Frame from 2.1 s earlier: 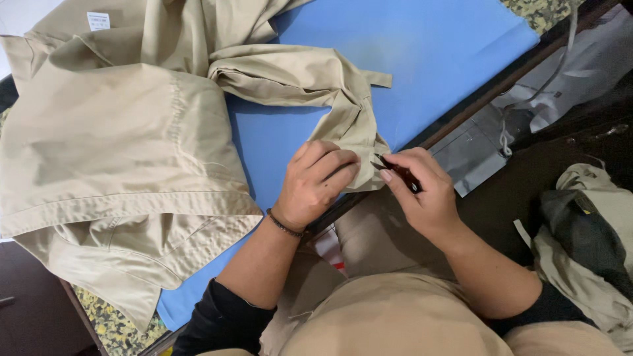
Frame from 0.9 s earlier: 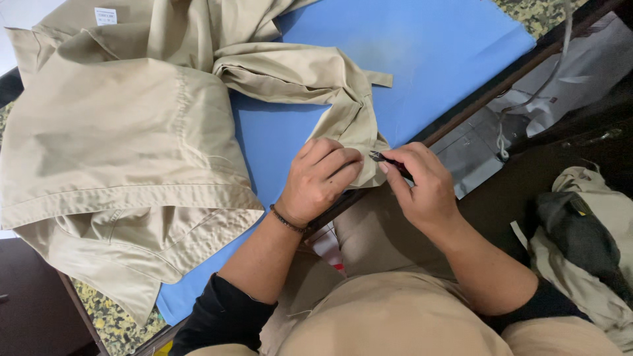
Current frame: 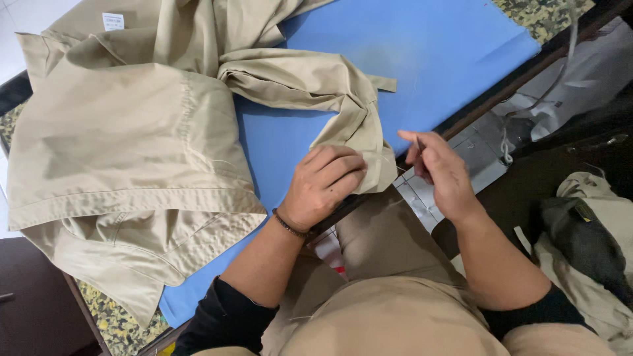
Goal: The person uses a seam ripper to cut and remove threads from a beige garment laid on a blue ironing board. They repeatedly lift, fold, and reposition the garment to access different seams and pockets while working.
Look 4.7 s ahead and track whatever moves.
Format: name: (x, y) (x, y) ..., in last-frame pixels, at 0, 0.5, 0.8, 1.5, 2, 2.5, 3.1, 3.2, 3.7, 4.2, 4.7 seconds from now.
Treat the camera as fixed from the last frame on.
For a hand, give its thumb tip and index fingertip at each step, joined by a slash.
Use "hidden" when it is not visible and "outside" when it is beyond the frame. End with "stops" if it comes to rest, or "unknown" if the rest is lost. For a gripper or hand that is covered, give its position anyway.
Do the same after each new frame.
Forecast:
black thread snips: (420, 154) (409, 165) (407, 166) (404, 165) (413, 170) (381, 139) (373, 144) (376, 137) (369, 145) (369, 144) (393, 144)
left hand: (362, 178)/(362, 177) (362, 179)/(364, 176) (360, 180)/(362, 176) (362, 176)/(360, 177) (364, 170)/(363, 167) (330, 137)/(332, 133) (313, 130)/(317, 124) (311, 129)/(315, 124) (319, 133)/(320, 128) (325, 135)/(326, 129) (327, 139)/(329, 133)
right hand: (427, 150)/(405, 140) (394, 163)/(393, 148) (395, 163)/(391, 150) (390, 158)/(386, 150) (384, 168)/(382, 178) (345, 142)/(358, 118) (359, 146)/(364, 130) (369, 139)/(366, 110) (356, 142)/(363, 130) (353, 142)/(364, 132) (349, 145)/(368, 122)

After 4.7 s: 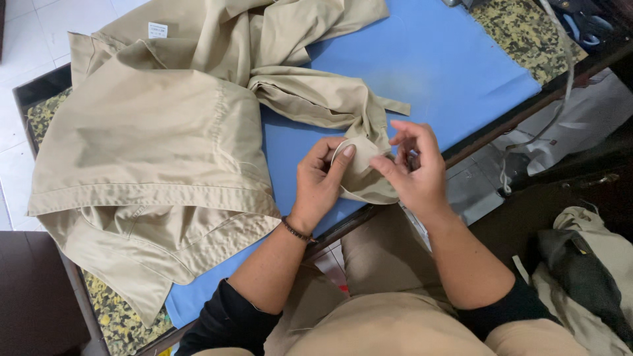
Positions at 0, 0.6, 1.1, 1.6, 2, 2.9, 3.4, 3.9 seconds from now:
black thread snips: (410, 158) (437, 145) (405, 184) (450, 174) (378, 175) (412, 183) (392, 170) (393, 165)
left hand: (348, 149)/(350, 145) (334, 141)/(336, 136) (343, 150)/(352, 148) (362, 197)/(356, 138) (362, 197)/(354, 136) (366, 197)/(366, 166) (372, 177)/(378, 170) (372, 174)/(372, 168)
right hand: (370, 156)/(389, 136) (405, 132)/(399, 146) (377, 185)/(391, 166) (435, 162)/(430, 170) (366, 170)/(372, 166) (392, 178)/(391, 165) (384, 170)/(387, 166) (376, 166)/(383, 165)

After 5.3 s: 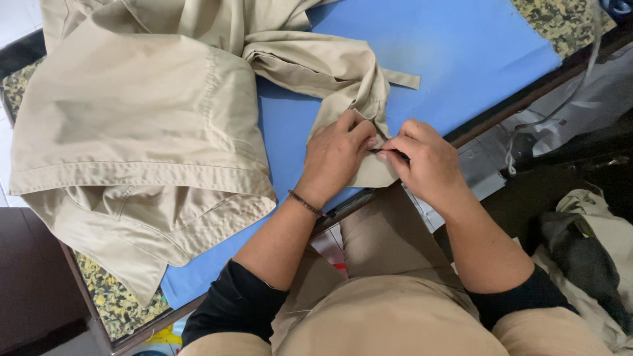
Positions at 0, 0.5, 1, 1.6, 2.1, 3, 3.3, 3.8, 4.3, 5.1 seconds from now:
beige long-sleeved shirt: (219, 100) (221, 98) (220, 99) (219, 103) (218, 100) (219, 99) (222, 98) (228, 97) (234, 101) (228, 113)
black thread snips: (394, 154) (452, 148) (457, 149) (396, 136) (402, 130) (411, 130) (422, 143) (488, 157) (442, 173) (415, 185)
left hand: (373, 139)/(367, 141) (382, 152)/(363, 164) (390, 172)/(388, 154) (353, 127)/(354, 112) (373, 139)/(375, 113) (374, 138)/(380, 115) (385, 147)/(398, 133) (395, 158)/(398, 159) (376, 169)/(391, 167) (378, 196)/(383, 199)
right hand: (385, 154)/(387, 150) (421, 147)/(430, 153) (435, 145)/(436, 156) (385, 133)/(394, 118) (392, 129)/(400, 115) (404, 123)/(405, 118) (393, 140)/(402, 120) (461, 142)/(459, 166) (412, 161)/(407, 166) (406, 183)/(403, 176)

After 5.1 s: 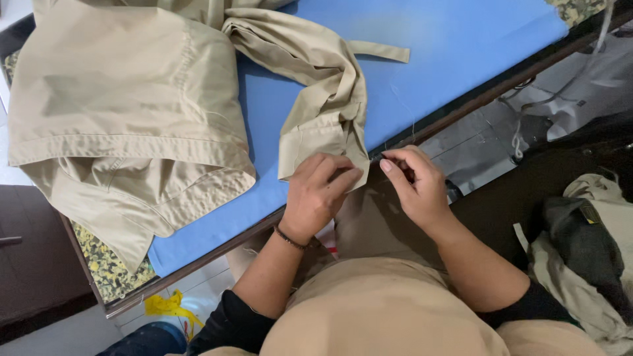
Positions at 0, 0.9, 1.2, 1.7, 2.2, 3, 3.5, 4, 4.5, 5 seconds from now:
black thread snips: (394, 163) (381, 170) (399, 169) (389, 158) (433, 161) (365, 163) (427, 146) (382, 166) (401, 170) (386, 183)
left hand: (353, 173)/(358, 176) (352, 175)/(355, 180) (352, 176)/(353, 181) (341, 168)/(344, 175) (353, 175)/(341, 155) (342, 188)/(333, 168) (340, 188)/(333, 161) (345, 186)/(353, 165) (351, 189)/(352, 179) (350, 191)/(341, 177)
right hand: (384, 161)/(382, 154) (375, 173)/(376, 165) (379, 164)/(383, 147) (372, 158)/(378, 145) (392, 163)/(406, 184) (358, 161)/(354, 144) (404, 143)/(403, 165) (364, 157)/(363, 149) (366, 172)/(373, 162) (350, 178)/(348, 175)

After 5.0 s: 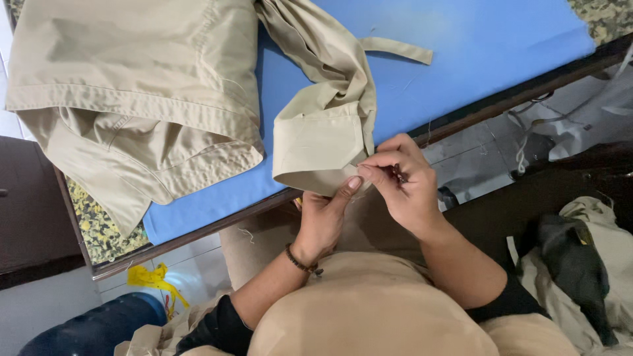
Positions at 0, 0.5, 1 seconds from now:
black thread snips: (399, 175) (384, 171) (379, 177)
right hand: (363, 165)/(361, 163) (378, 176)/(372, 153) (369, 175)/(374, 165)

